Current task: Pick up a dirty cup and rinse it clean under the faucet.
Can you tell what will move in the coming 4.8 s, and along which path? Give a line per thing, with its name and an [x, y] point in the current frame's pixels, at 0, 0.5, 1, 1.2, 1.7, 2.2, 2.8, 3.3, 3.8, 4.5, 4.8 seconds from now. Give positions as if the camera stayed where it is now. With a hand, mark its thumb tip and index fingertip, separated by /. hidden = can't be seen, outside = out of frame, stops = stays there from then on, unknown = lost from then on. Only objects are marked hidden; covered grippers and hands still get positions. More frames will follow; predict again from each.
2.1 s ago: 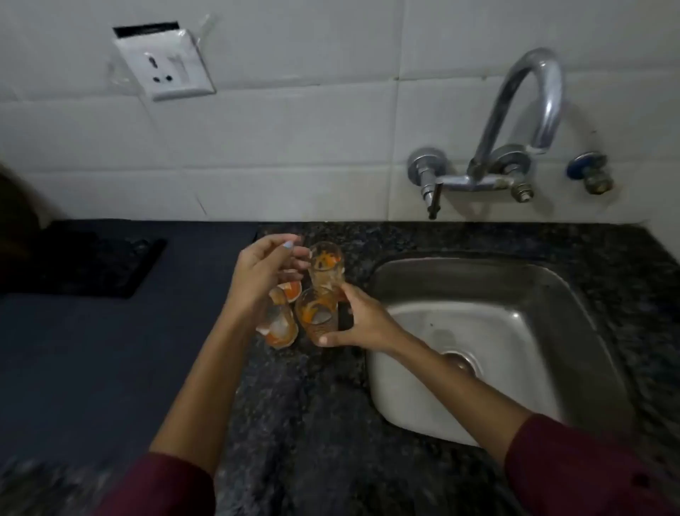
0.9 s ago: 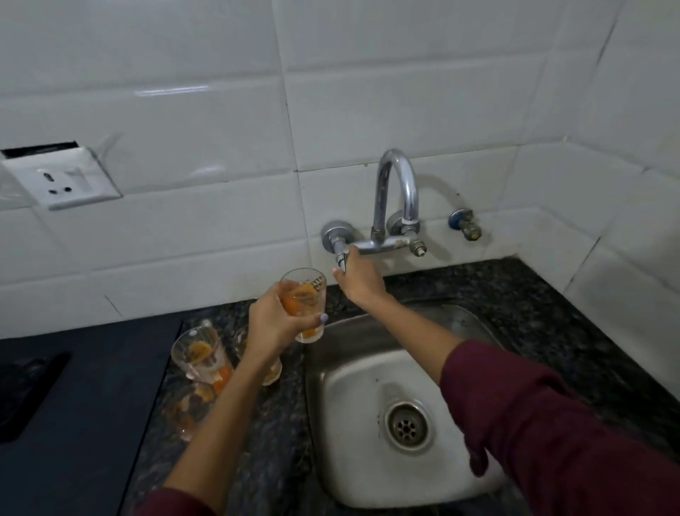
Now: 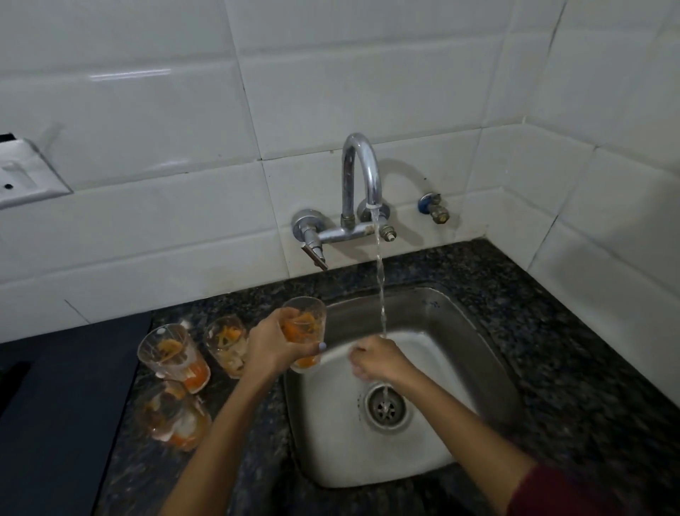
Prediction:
small clear patterned glass: [304, 333] [365, 323] [352, 302] [352, 301] [350, 315] [356, 304] [361, 314] [363, 319] [360, 322] [364, 371] [368, 382]
left hand: [323, 344]/[296, 312] [384, 339]/[365, 304] [336, 291]/[349, 299] [337, 293]/[354, 299] [338, 297]/[354, 302] [343, 286]/[350, 290] [347, 294]/[355, 304] [353, 300]/[360, 303] [344, 306]/[352, 316] [361, 345]/[374, 365] [372, 353]/[388, 377]
right hand: [349, 352]/[347, 363] [378, 321]/[371, 315] [354, 316]/[349, 309] [356, 308]/[354, 303] [351, 313]/[346, 304] [363, 321]/[348, 316] [377, 345]/[363, 338] [369, 340]/[346, 334] [365, 336]/[343, 328] [371, 356]/[371, 352] [376, 352]/[370, 359]

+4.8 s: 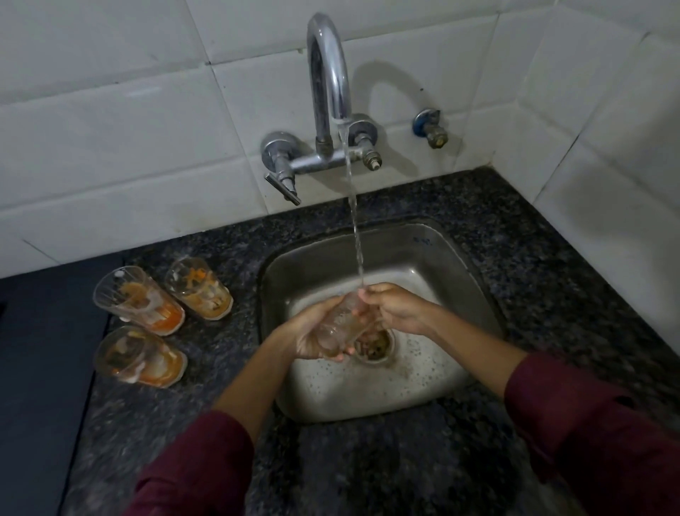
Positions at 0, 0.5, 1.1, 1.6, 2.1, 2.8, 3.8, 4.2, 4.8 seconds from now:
small clear patterned glass: [344, 325] [346, 318] [353, 274] [352, 291] [345, 286] [340, 284] [341, 275] [350, 321] [351, 299]
left hand: [349, 296]/[365, 320] [357, 295]/[372, 316] [367, 296]/[344, 272] [380, 307]/[358, 278] [370, 290]/[368, 277] [367, 281]/[365, 268] [360, 286]/[337, 256] [372, 294]/[363, 298] [344, 260]/[353, 278]
right hand: [355, 294]/[347, 301] [367, 285]/[357, 294] [348, 264]/[343, 272] [370, 261]/[361, 277] [357, 250]/[350, 269] [354, 250]/[344, 264] [346, 248]/[344, 263] [352, 282]/[347, 276] [347, 301]/[354, 277]

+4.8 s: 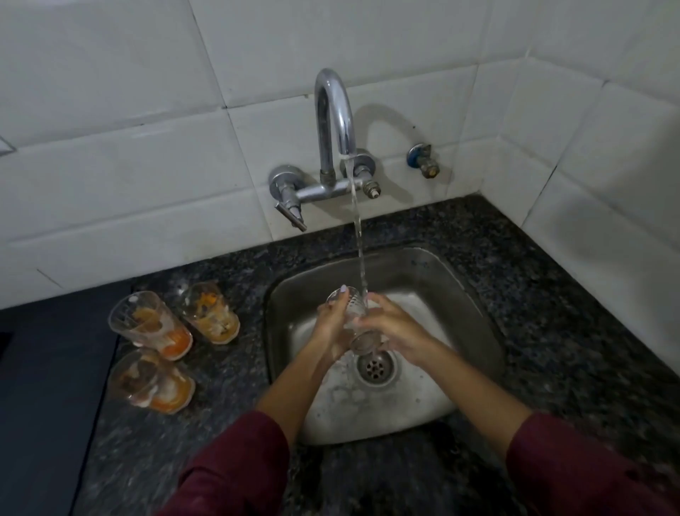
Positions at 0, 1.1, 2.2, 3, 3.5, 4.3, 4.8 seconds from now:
small clear patterned glass: [356, 320] [357, 286] [349, 272] [357, 298] [351, 302] [361, 298] [369, 315]
left hand: [348, 283]/[357, 301] [339, 235]/[344, 266] [324, 243]/[338, 253] [375, 301]/[367, 280] [363, 332]/[356, 283] [351, 330]/[332, 279] [306, 217]/[281, 211]
right hand: [352, 322]/[358, 299] [345, 327]/[354, 246] [342, 307]/[345, 248] [379, 282]/[368, 280] [361, 322]/[356, 280] [351, 313]/[365, 283] [354, 308]/[365, 289]

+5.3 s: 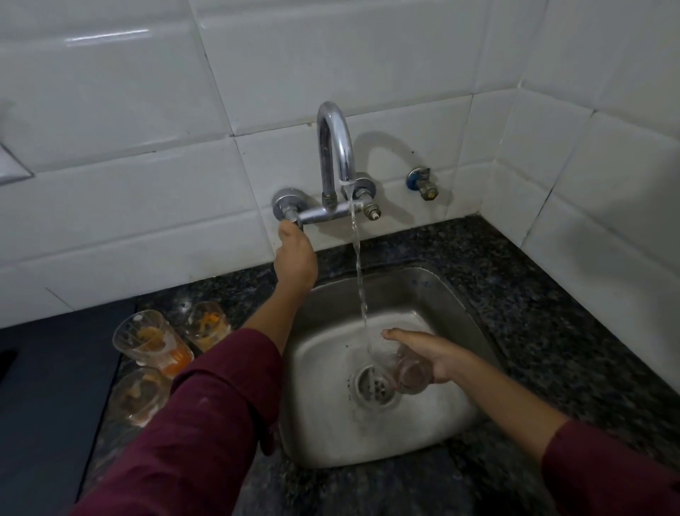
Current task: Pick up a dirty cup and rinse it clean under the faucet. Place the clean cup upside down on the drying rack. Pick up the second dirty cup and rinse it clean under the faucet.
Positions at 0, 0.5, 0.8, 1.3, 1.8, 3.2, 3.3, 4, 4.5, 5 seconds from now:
small clear patterned glass: [402, 365] [373, 360] [346, 352] [274, 306] outside outside outside outside hidden hidden
clear drinking glass: [139, 396] [139, 396] [139, 396] [139, 396] [139, 396] [139, 396] [139, 396] [165, 401] [252, 289] [275, 306]
left hand: [298, 235]/[292, 228] [374, 406]/[370, 329] [362, 376]/[348, 332] [264, 288]/[268, 288] outside [14, 405]/[17, 383] [73, 410]/[67, 390] [195, 393]/[156, 387] [275, 293]/[245, 272] [294, 310]/[267, 290]
right hand: [378, 336]/[384, 348] [361, 340]/[352, 357] [364, 339]/[350, 360] [265, 341]/[284, 303] outside [5, 371]/outside [105, 353]/[100, 327] [274, 354]/[265, 345] [298, 253]/[312, 234] [296, 230]/[292, 209]

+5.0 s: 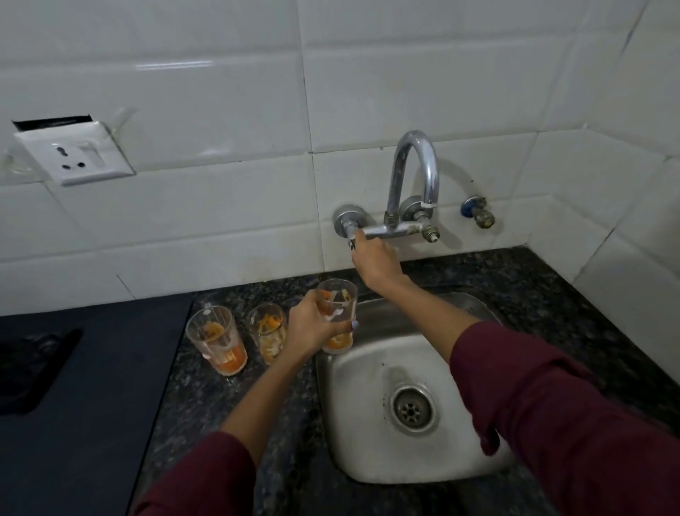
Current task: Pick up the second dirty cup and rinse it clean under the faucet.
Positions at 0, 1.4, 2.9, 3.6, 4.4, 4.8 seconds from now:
clear drinking glass: [337, 315] [396, 305] [398, 335] [396, 320] [399, 332] [395, 351]
left hand: [356, 321]/[328, 299] [381, 293]/[387, 293] [387, 313]/[388, 318] [388, 301]/[390, 305] [387, 311]/[397, 323] [380, 337]/[400, 347]
right hand: [361, 245]/[358, 225] [394, 297]/[389, 295] [410, 367]/[391, 355] [400, 355]/[365, 323] [410, 363]/[374, 340] [410, 363]/[401, 354]

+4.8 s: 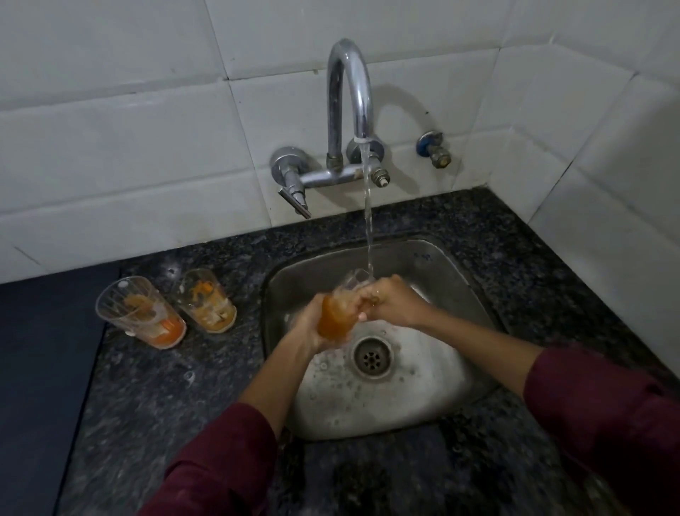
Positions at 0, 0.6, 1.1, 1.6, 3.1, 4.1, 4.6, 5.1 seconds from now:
clear drinking glass: [344, 307] [359, 341] [360, 337] [363, 293] [364, 298] [350, 312] [364, 293] [373, 299]
left hand: [329, 294]/[351, 303] [361, 305]/[378, 322] [367, 308]/[384, 324] [381, 303]/[376, 268] [384, 314]/[361, 283] [373, 321]/[372, 307] [375, 317]/[358, 279] [388, 285]/[388, 279]
right hand: [359, 320]/[349, 311] [369, 309]/[364, 313] [375, 308]/[364, 305] [362, 276]/[359, 284] [371, 270]/[365, 287] [370, 278]/[364, 297] [365, 267]/[362, 286] [371, 257]/[365, 267]

